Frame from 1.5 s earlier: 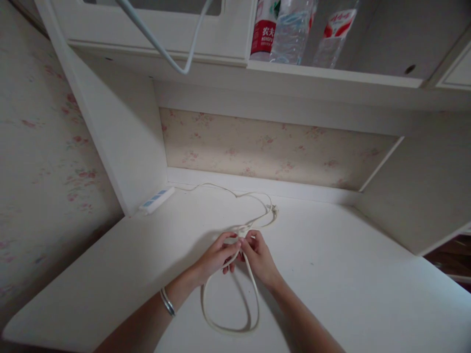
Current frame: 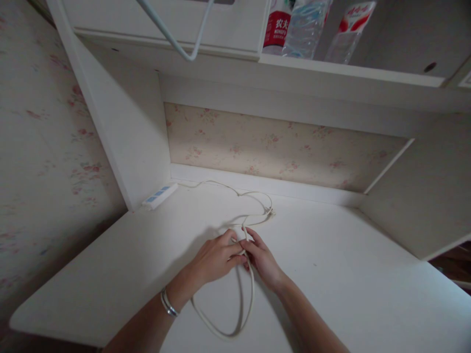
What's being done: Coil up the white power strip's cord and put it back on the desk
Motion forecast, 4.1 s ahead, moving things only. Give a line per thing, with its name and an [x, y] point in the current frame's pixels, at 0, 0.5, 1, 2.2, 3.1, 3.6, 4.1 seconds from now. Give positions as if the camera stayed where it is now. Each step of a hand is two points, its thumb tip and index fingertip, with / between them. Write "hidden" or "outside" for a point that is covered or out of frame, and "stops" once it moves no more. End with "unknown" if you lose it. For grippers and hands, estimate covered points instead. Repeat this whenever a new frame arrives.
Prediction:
white power strip with cord: [244, 235] [246, 235] [247, 236] [239, 234] [237, 234] [234, 232] [241, 233]
left hand: [244, 258]/[244, 256] [247, 252]/[254, 255] [248, 255]/[252, 260] [241, 252]/[236, 254] [231, 241]/[234, 242] [224, 236]/[226, 237] [235, 242]/[241, 232]
right hand: [243, 241]/[242, 229] [252, 231]/[250, 233] [280, 224]/[284, 223] [253, 236]/[246, 227] [244, 248]/[241, 238] [247, 243]/[239, 237] [257, 240]/[251, 248]

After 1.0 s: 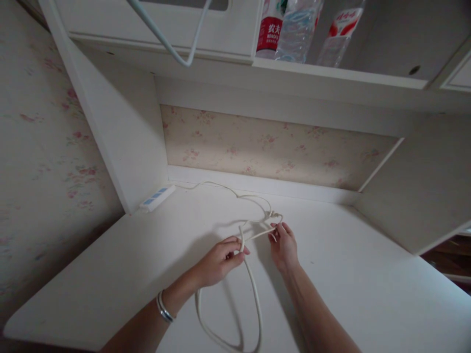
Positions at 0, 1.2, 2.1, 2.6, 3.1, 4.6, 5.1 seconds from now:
white power strip with cord: [244, 235] [236, 233] [234, 234] [232, 232] [238, 232] [230, 215] [219, 214]
left hand: [246, 254]/[250, 258] [239, 252]/[234, 253] [229, 241]/[232, 242] [222, 236]/[224, 237] [232, 242]/[239, 231] [170, 209]/[178, 212] [166, 203]/[168, 206]
right hand: [277, 223]/[281, 222] [250, 235]/[244, 227] [242, 247]/[239, 238] [244, 243]/[237, 237] [254, 239]/[249, 247] [290, 220]/[292, 233] [308, 225]/[307, 236]

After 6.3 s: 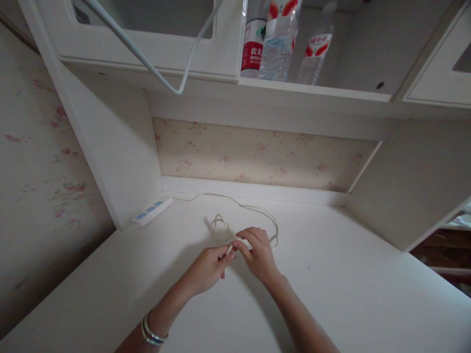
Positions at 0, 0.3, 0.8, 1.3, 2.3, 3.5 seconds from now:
white power strip with cord: [224, 231] [219, 228] [221, 236] [220, 235] [222, 237] [228, 246]
left hand: [235, 253]/[233, 266] [221, 236]/[223, 237] [215, 234]/[218, 231] [216, 234]/[219, 235] [215, 243]/[215, 239] [226, 244]/[230, 252]
right hand: [236, 243]/[237, 238] [248, 249]/[243, 240] [236, 264]/[221, 258] [221, 271]/[216, 258] [246, 264]/[235, 260] [236, 264]/[229, 264]

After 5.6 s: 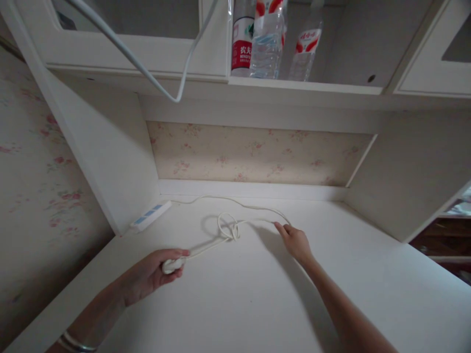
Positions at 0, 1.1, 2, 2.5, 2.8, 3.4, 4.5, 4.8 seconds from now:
white power strip with cord: [228, 231] [224, 240] [226, 241] [230, 242] [237, 244] [231, 245] [209, 234] [220, 225]
right hand: [279, 224]/[283, 238] [234, 275]/[225, 257] [243, 252]/[238, 255] [245, 242]/[250, 260] [236, 266]/[249, 280] [236, 265]/[244, 270] [272, 227]/[274, 244] [266, 226]/[259, 228]

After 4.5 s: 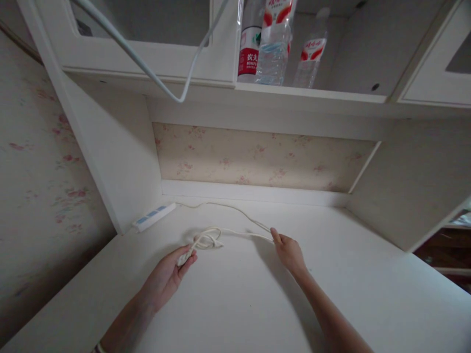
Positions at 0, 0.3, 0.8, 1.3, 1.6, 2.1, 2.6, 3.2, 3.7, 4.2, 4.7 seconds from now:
white power strip with cord: [210, 236] [221, 228] [223, 243] [226, 246] [221, 242] [224, 249] [223, 251] [212, 235] [215, 240] [225, 248] [235, 258]
left hand: [190, 250]/[189, 246] [210, 248]/[213, 246] [233, 258]/[238, 258] [234, 272]/[239, 265] [225, 248]/[230, 252] [229, 251]/[238, 269] [225, 250]/[229, 261] [202, 239]/[212, 242] [221, 255]/[224, 254] [228, 266]/[228, 273] [229, 277]/[234, 279]
right hand: [273, 232]/[275, 249] [267, 231]/[260, 232] [238, 261]/[228, 253] [239, 264]/[239, 275] [243, 261]/[235, 261] [240, 268]/[232, 263] [244, 264]/[247, 269] [267, 238]/[268, 248] [256, 254]/[254, 254] [264, 243]/[263, 255] [276, 237]/[269, 248]

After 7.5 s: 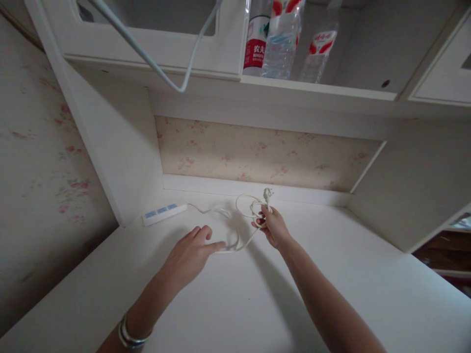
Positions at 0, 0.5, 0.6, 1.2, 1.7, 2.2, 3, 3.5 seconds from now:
white power strip with cord: [237, 221] [226, 223] [223, 229] [219, 249] [220, 250] [196, 250] [213, 229] [216, 223]
left hand: [208, 249]/[226, 246] [202, 233]/[200, 228] [208, 234]/[198, 224] [223, 242]/[225, 229] [227, 275]/[224, 250] [191, 261]/[193, 259] [177, 232]/[163, 241] [198, 228]/[196, 223]
right hand: [261, 206]/[262, 210] [244, 210]/[243, 211] [240, 215]/[238, 216] [224, 257]/[223, 259] [217, 250]/[212, 250] [224, 271]/[223, 268] [274, 236]/[280, 244] [255, 246]/[253, 247]

